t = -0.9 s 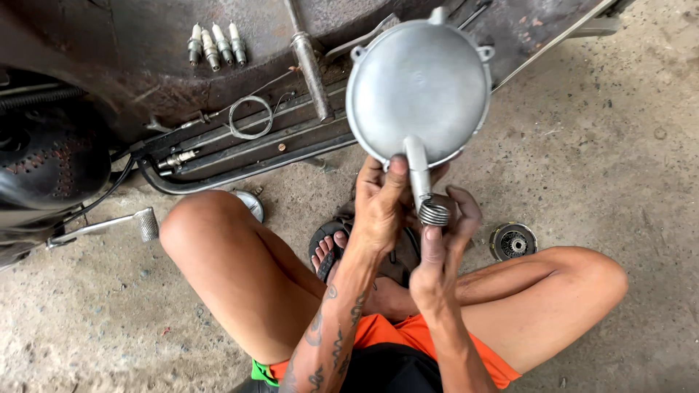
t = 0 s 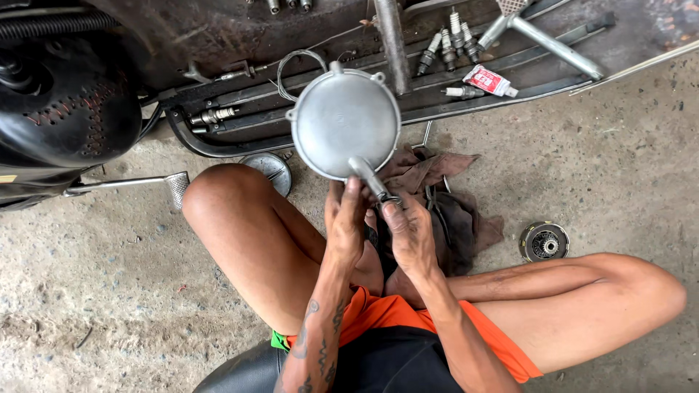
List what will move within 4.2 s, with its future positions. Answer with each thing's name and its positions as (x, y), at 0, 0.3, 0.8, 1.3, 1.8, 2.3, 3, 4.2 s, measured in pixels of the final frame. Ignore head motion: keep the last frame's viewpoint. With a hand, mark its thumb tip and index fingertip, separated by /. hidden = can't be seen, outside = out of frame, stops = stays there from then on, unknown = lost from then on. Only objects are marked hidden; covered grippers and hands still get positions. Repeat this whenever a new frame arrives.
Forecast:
round silver metal cover with shaft: (345, 124) (331, 119) (332, 107) stops
metal coil spring: (391, 203) (389, 185) (386, 161) (394, 153) hidden hidden hidden (364, 205)
left hand: (353, 183)/(353, 165) (323, 155)/(352, 154) (371, 177)/(387, 155) (389, 167)/(395, 140) (392, 163)/(386, 137) (359, 163)/(373, 112) (304, 232)/(279, 219) (380, 210)/(359, 194)
right hand: (384, 203)/(380, 214) (385, 174)/(377, 192) (406, 127)/(388, 151) (408, 162)/(398, 151) (403, 166)/(388, 162) (355, 226)/(357, 219) (362, 218)/(360, 215) (383, 202)/(376, 193)

